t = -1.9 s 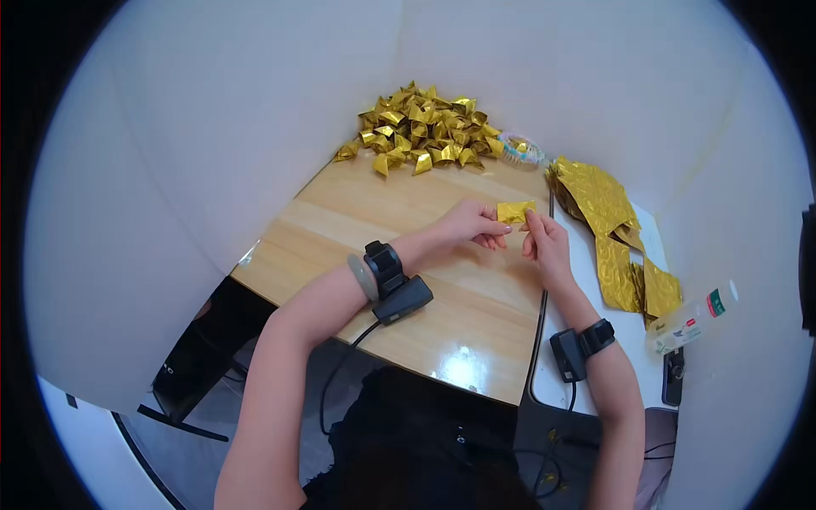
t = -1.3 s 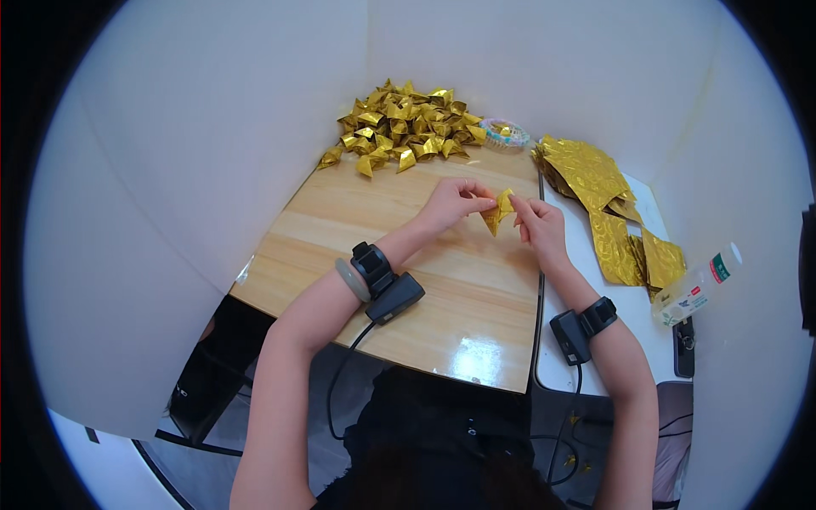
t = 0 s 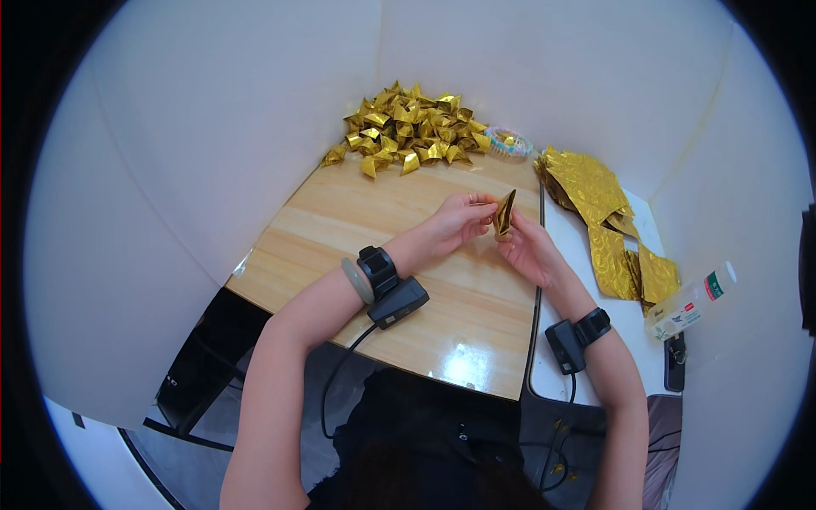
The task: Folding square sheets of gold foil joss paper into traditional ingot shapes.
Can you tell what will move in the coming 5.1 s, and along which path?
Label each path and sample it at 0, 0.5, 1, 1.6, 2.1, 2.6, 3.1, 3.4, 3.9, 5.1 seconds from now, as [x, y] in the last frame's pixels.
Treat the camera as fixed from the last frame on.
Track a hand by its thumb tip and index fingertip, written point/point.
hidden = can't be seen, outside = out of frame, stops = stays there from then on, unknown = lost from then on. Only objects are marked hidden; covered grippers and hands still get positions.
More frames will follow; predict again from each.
folded gold foil paper ingot: [504, 213] [509, 219] [502, 234] [496, 216] [501, 215] [503, 215] [508, 204] [501, 202] [496, 213] [493, 224]
left hand: [495, 204]/[499, 202] [498, 202]/[507, 200] [499, 208]/[504, 218] [489, 205]/[495, 214] [489, 188]/[500, 201] [500, 212]/[503, 202] [504, 201]/[511, 192] [502, 199]/[505, 189] [497, 206]/[500, 200] [492, 233]/[506, 215]
right hand: [517, 211]/[501, 208] [523, 210]/[510, 211] [513, 212]/[499, 215] [515, 214]/[503, 216] [519, 217]/[505, 208] [514, 211]/[499, 211] [531, 202]/[510, 201] [531, 201]/[509, 204] [514, 210]/[496, 207] [520, 214]/[520, 205]

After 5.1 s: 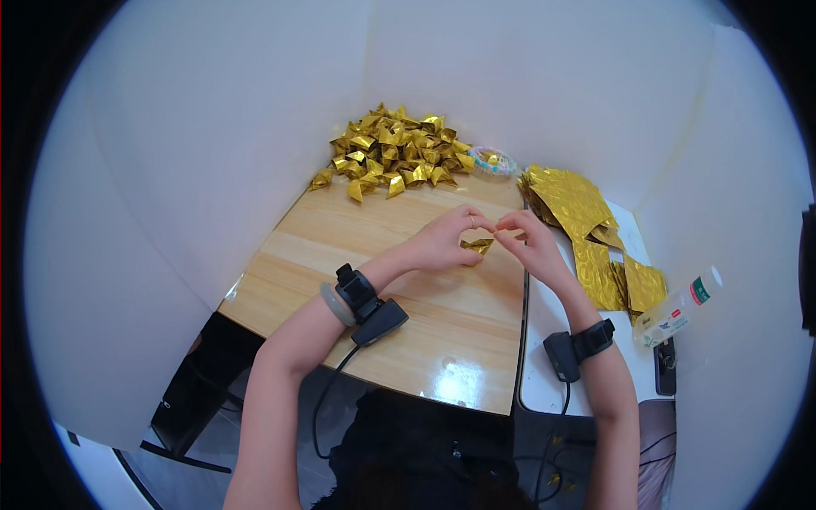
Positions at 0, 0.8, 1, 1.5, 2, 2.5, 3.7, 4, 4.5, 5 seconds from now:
folded gold foil paper ingot: [478, 245] [471, 259] [469, 262] [483, 237] [484, 250] [489, 235] [469, 249] [468, 254] [477, 257] [467, 263]
left hand: [477, 254]/[490, 236] [453, 253]/[458, 253] [458, 250]/[466, 251] [461, 249]/[464, 244] [466, 249]/[472, 251] [469, 230]/[471, 229] [450, 273]/[457, 258] [456, 258]/[452, 243] [448, 271]/[454, 272] [449, 270]/[456, 268]
right hand: [504, 234]/[504, 224] [495, 269]/[494, 261] [491, 271]/[491, 262] [497, 241]/[495, 228] [497, 237]/[492, 230] [507, 244]/[499, 210] [497, 255]/[499, 244] [492, 263]/[492, 252] [514, 237]/[514, 222] [488, 260]/[483, 238]

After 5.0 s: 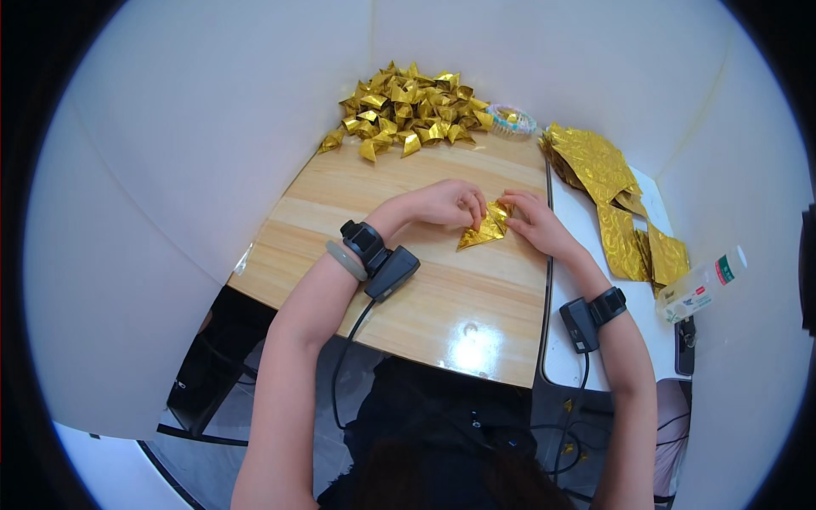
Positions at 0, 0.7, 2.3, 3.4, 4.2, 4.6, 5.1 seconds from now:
left hand: [469, 231]/[478, 229] [472, 232]/[478, 210] [476, 235]/[475, 214] [471, 219]/[493, 216] [474, 222]/[490, 209] [481, 235]/[485, 211] [476, 214]/[480, 204]
right hand: [511, 221]/[504, 198] [516, 231]/[521, 216] [507, 238]/[515, 217] [521, 215]/[524, 206] [514, 213]/[520, 185] [507, 223]/[506, 205] [512, 220]/[509, 199]

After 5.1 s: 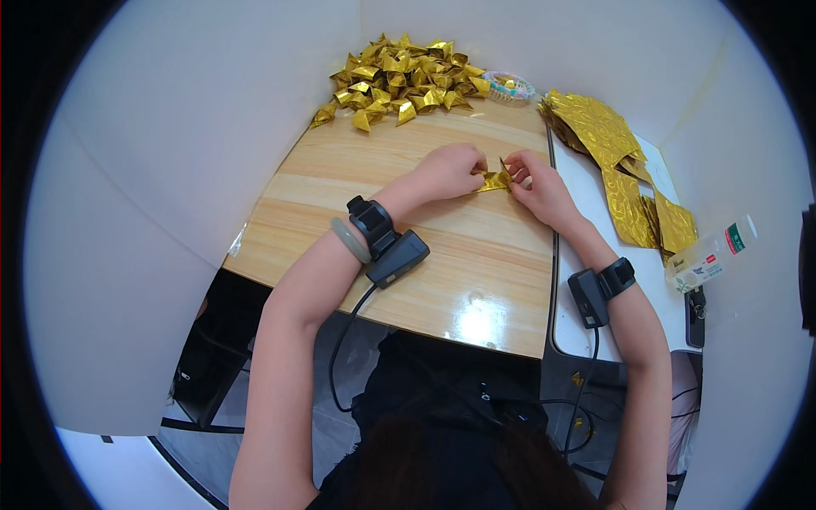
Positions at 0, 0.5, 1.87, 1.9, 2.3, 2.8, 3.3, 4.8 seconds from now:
folded gold foil paper ingot: [495, 180] [475, 183] [496, 191] [495, 190] [487, 181] [490, 188] [489, 189] [501, 166]
left hand: [476, 180]/[480, 170] [479, 172]/[481, 169] [471, 181]/[480, 183] [473, 185]/[481, 185] [482, 195]/[481, 183] [476, 185]/[478, 178] [483, 187]/[482, 180] [504, 161]/[498, 163]
right hand: [514, 185]/[510, 165] [510, 191]/[496, 178] [524, 185]/[516, 182] [523, 183]/[515, 180] [502, 191]/[502, 175] [505, 190]/[500, 184] [501, 181]/[507, 172] [514, 158]/[510, 176]

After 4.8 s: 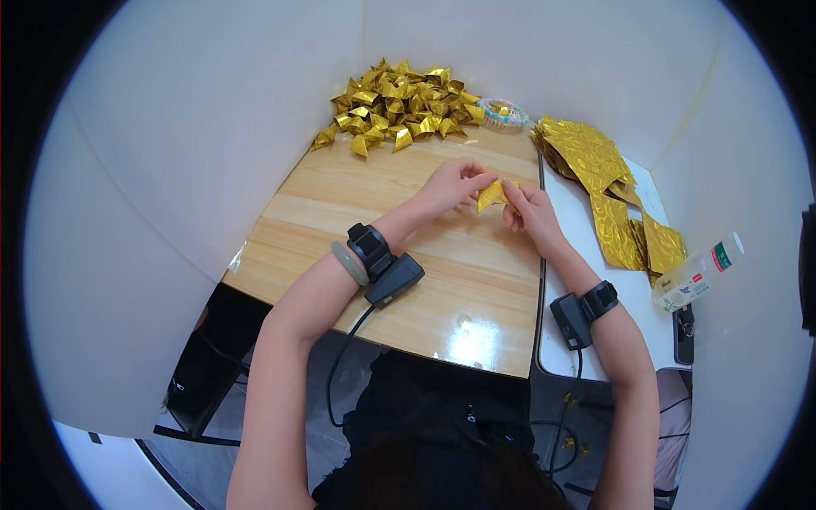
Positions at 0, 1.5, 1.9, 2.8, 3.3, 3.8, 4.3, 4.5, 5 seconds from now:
folded gold foil paper ingot: [495, 194] [504, 185] [504, 192] [507, 189] [505, 192] [504, 193] [521, 176] [514, 170] [479, 208]
left hand: [498, 188]/[492, 190] [493, 179]/[494, 178] [496, 189]/[503, 186] [493, 178]/[504, 181] [495, 173]/[505, 181] [493, 175]/[507, 185] [501, 183]/[509, 164] [499, 185]/[507, 160] [479, 191]/[487, 193]
right hand: [507, 186]/[503, 204] [519, 182]/[503, 182] [513, 188]/[497, 190] [521, 181]/[507, 180] [518, 182]/[506, 182] [514, 185]/[500, 186] [523, 184]/[508, 176] [524, 176]/[506, 168] [498, 195]/[497, 184]

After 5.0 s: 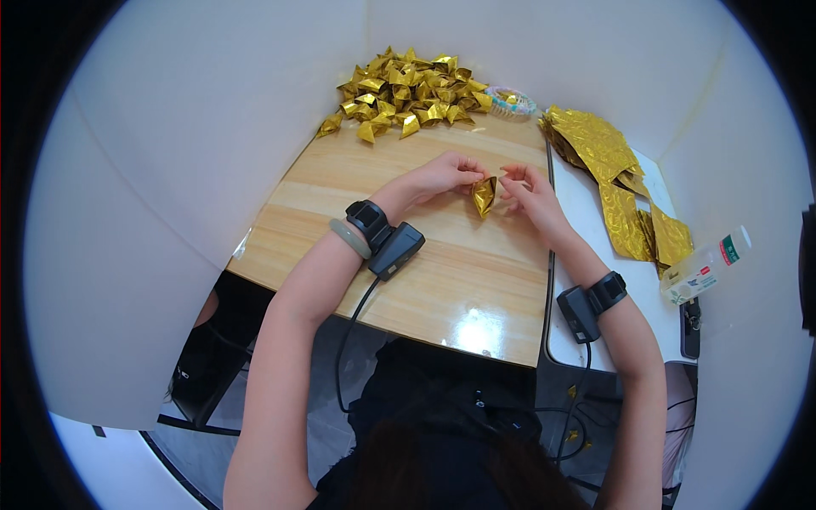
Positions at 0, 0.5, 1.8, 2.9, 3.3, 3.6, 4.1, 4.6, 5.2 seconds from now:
folded gold foil paper ingot: [483, 195] [481, 193] [493, 206] [490, 212] [491, 213] [492, 211] [492, 217] [485, 218] [470, 202]
left hand: [484, 178]/[492, 180] [486, 176]/[489, 167] [481, 208]/[491, 189] [472, 209]/[481, 205] [472, 208]/[481, 202] [471, 205]/[480, 197] [475, 208]/[483, 202] [466, 211]/[466, 206] [454, 182]/[458, 175]
right hand: [503, 181]/[502, 171] [505, 194]/[507, 190] [520, 199]/[506, 185] [518, 225]/[503, 205] [518, 224]/[506, 206] [518, 219]/[507, 200] [517, 222]/[513, 211] [507, 219]/[506, 209] [490, 203]/[487, 183]

